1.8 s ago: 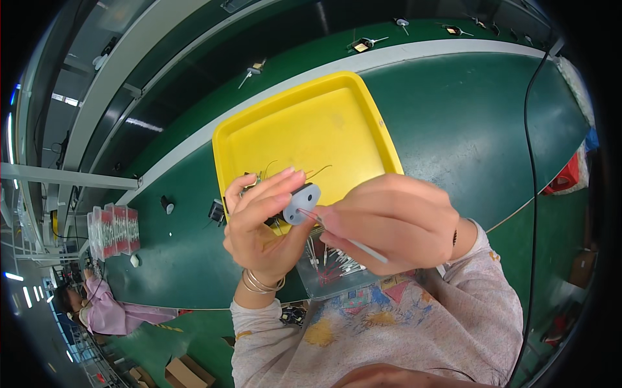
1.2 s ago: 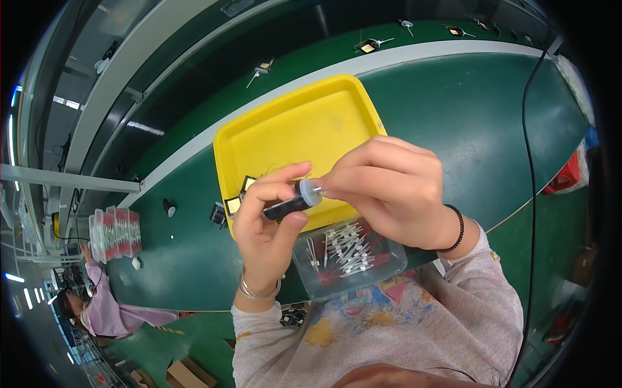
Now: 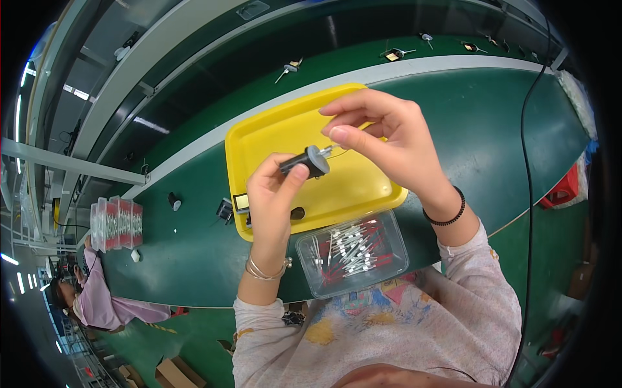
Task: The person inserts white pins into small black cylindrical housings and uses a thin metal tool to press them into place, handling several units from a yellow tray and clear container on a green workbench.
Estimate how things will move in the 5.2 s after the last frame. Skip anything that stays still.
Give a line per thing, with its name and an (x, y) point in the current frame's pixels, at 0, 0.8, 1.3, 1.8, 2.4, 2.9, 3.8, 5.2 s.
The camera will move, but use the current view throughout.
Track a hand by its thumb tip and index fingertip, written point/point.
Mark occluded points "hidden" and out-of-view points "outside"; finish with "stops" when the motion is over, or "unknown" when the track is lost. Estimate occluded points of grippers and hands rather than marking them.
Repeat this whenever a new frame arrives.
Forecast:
black housing with grey cap: (305, 163) (288, 81) stops
white pin with red wires: (330, 149) (282, 69) stops
black housing with grey cap: hidden (262, 182) (264, 180) (257, 168) (324, 163) (317, 173) (339, 212) (332, 190)
white pin with red wires: hidden hidden hidden (346, 177) (363, 163) (390, 118) (356, 165) (390, 210)
left hand: (306, 166)/(305, 162) (273, 102)/(271, 101) (249, 187)/(254, 182) (239, 159)/(239, 157) (331, 185)/(330, 153) (311, 169)/(317, 151) (346, 230)/(347, 197) (347, 195)/(328, 175)
right hand: (338, 133)/(329, 116) (360, 270)/(351, 265) (347, 265)/(343, 259) (348, 158)/(342, 159) (367, 133)/(358, 139) (408, 100)/(396, 95) (357, 176)/(353, 162) (376, 207)/(374, 189)

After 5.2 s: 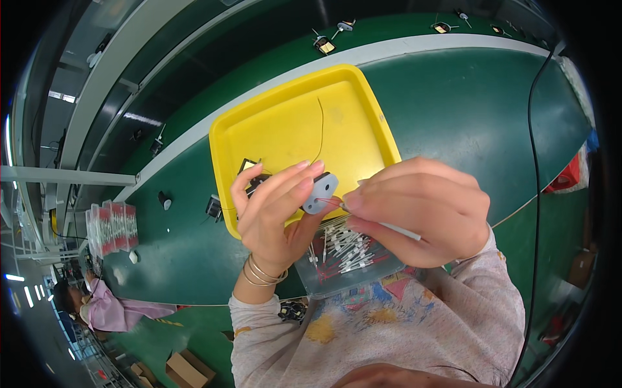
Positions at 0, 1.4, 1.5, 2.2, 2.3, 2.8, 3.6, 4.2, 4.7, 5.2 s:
black housing with grey cap: (317, 193) (317, 196) (315, 196) (303, 206) (303, 203) (303, 222) (285, 191) (253, 68) (273, 69) (273, 69)
white pin with red wires: (381, 222) (379, 218) (373, 227) (326, 202) (328, 194) (332, 210) (331, 162) (265, 55) (286, 67) (286, 67)
black housing with grey cap: hidden hidden hidden hidden hidden hidden hidden (242, 173) (244, 175) (267, 170)
left hand: (334, 196)/(309, 180) (331, 199)/(306, 184) (330, 197)/(305, 184) (325, 231)/(289, 194) (319, 222)/(287, 194) (320, 221)/(300, 208) (300, 185)/(291, 168) (257, 71)/(249, 64) (237, 183)/(241, 169) (285, 170)/(274, 139)
right hand: (366, 215)/(361, 200) (360, 217)/(358, 198) (363, 222)/(355, 204) (351, 205)/(347, 196) (357, 199)/(350, 187) (362, 210)/(347, 206) (345, 158)/(330, 139) (339, 249)/(328, 242) (358, 256)/(349, 253) (329, 148)/(314, 149)

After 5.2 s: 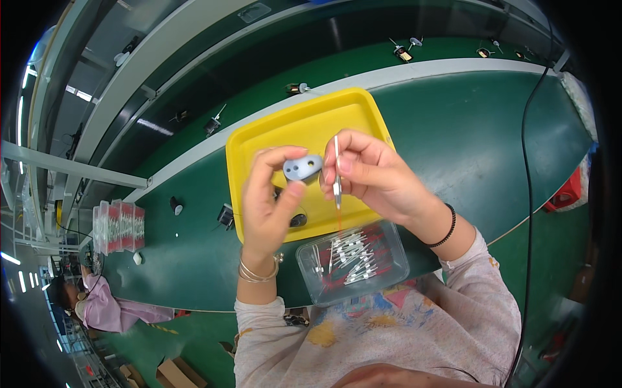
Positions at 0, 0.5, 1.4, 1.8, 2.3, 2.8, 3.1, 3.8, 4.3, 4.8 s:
black housing with grey cap: (302, 169) (324, 208) (313, 183) (318, 187) (320, 186) (328, 186) (330, 186) (316, 207) (310, 215) (288, 238)
white pin with red wires: (337, 173) (344, 142) (399, 189) (385, 200) (373, 222) (350, 206) (374, 233) hidden hidden hidden
left hand: (302, 180)/(294, 152) (336, 236)/(336, 199) (333, 199)/(314, 175) (332, 202)/(314, 179) (326, 199)/(307, 181) (329, 203)/(306, 184) (329, 206)/(303, 186) (323, 215)/(302, 195) (311, 226)/(294, 215) (303, 234)/(293, 229)
right hand: (343, 162)/(330, 162) (357, 146)/(346, 130) (380, 193)/(392, 174) (365, 207)/(367, 191) (372, 236)/(363, 209) (368, 232)/(365, 223) (366, 234)/(366, 229) (339, 224)/(336, 213) (349, 218)/(336, 214) (339, 223)/(324, 223)

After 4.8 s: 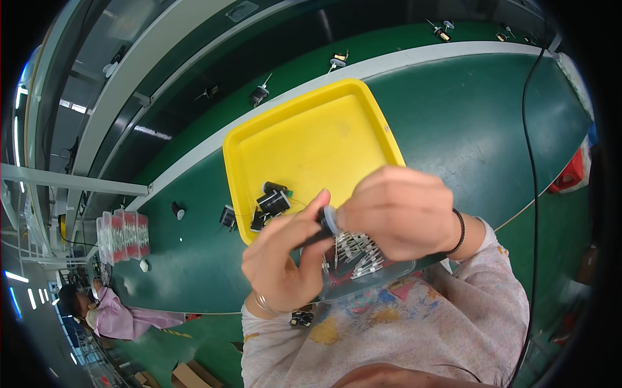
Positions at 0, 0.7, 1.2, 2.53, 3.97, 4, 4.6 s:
black housing with grey cap: (319, 228) (259, 108) (326, 46) stops
white pin with red wires: hidden (273, 85) (343, 39) stops
black housing with grey cap: (273, 203) (273, 203) (287, 194) (291, 163) (347, 200) (347, 200) (340, 205)
white pin with red wires: hidden hidden hidden (348, 132) (428, 157) (428, 158) (414, 252)
left hand: (323, 226)/(312, 222) (263, 110)/(260, 108) (291, 187)/(283, 173) (303, 177)/(267, 139) (362, 204)/(341, 180) (362, 205)/(341, 181) (357, 206)/(330, 188)
right hand: (362, 211)/(348, 211) (354, 179)/(347, 152) (375, 265)/(367, 262) (352, 144)/(333, 127) (412, 168)/(423, 142) (413, 170)/(424, 145) (394, 231)/(409, 224)

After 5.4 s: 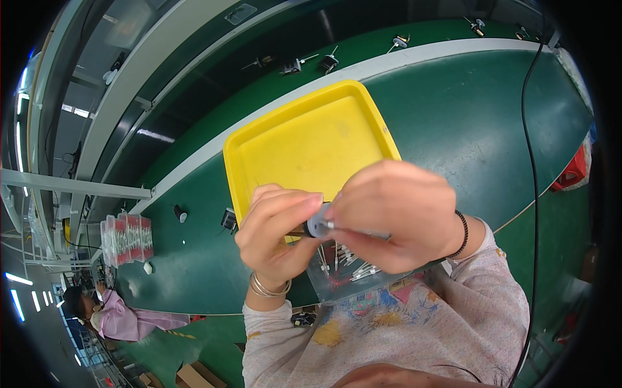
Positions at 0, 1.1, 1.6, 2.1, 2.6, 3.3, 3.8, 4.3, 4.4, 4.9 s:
black housing with grey cap: (316, 222) (295, 194) (250, 79) (351, 59) stops
white pin with red wires: (332, 225) (341, 170) (269, 63) (369, 55) stops
black housing with grey cap: hidden hidden (262, 196) (268, 194) (258, 179) (308, 224) (309, 210) (314, 200) stops
white pin with red wires: hidden hidden hidden hidden hidden (346, 169) (387, 141) (403, 177) (401, 185) (380, 229)
left hand: (331, 222)/(309, 208) (304, 203)/(289, 189) (265, 83)/(258, 80) (279, 198)/(265, 184) (290, 187)/(270, 155) (343, 260)/(342, 214) (350, 228)/(338, 193) (337, 203)/(309, 180) (338, 204)/(310, 187) (331, 201)/(297, 191)
right hand: (346, 228)/(344, 224) (343, 174)/(328, 170) (343, 249)/(337, 239) (362, 271)/(357, 266) (346, 263)/(336, 253) (356, 152)/(346, 138) (356, 170)/(350, 156) (369, 192)/(375, 171) (369, 195)/(375, 174) (368, 215)/(361, 205)

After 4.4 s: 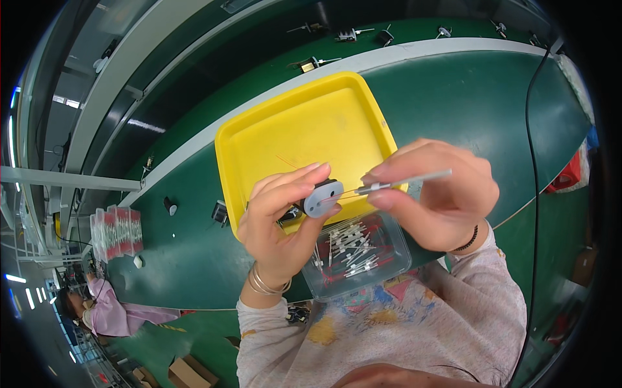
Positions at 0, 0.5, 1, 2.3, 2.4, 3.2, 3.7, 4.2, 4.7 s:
black housing with grey cap: (321, 198) (323, 194) (321, 194) (332, 205) (329, 207) (307, 195) (300, 165) (275, 76) (275, 76)
white pin with red wires: (403, 181) (380, 227) (371, 252) (339, 199) (338, 202) (339, 172) (334, 126) (281, 58) (281, 58)
black housing with grey cap: (273, 210) (273, 210) (273, 210) (273, 210) (273, 210) (273, 210) (273, 210) (273, 210) (292, 198)
left hand: (337, 199)/(309, 180) (330, 196)/(296, 184) (329, 197)/(291, 191) (334, 216)/(303, 195) (330, 217)/(303, 199) (318, 198)/(297, 191) (294, 163)/(284, 163) (286, 108)/(277, 93) (289, 197)/(295, 186)
right hand: (374, 191)/(383, 169) (372, 213)/(367, 203) (372, 237)/(366, 217) (378, 203)/(369, 191) (377, 207)/(368, 194) (354, 174)/(342, 165) (332, 134)/(326, 105) (358, 258)/(349, 253) (359, 254)/(353, 250)

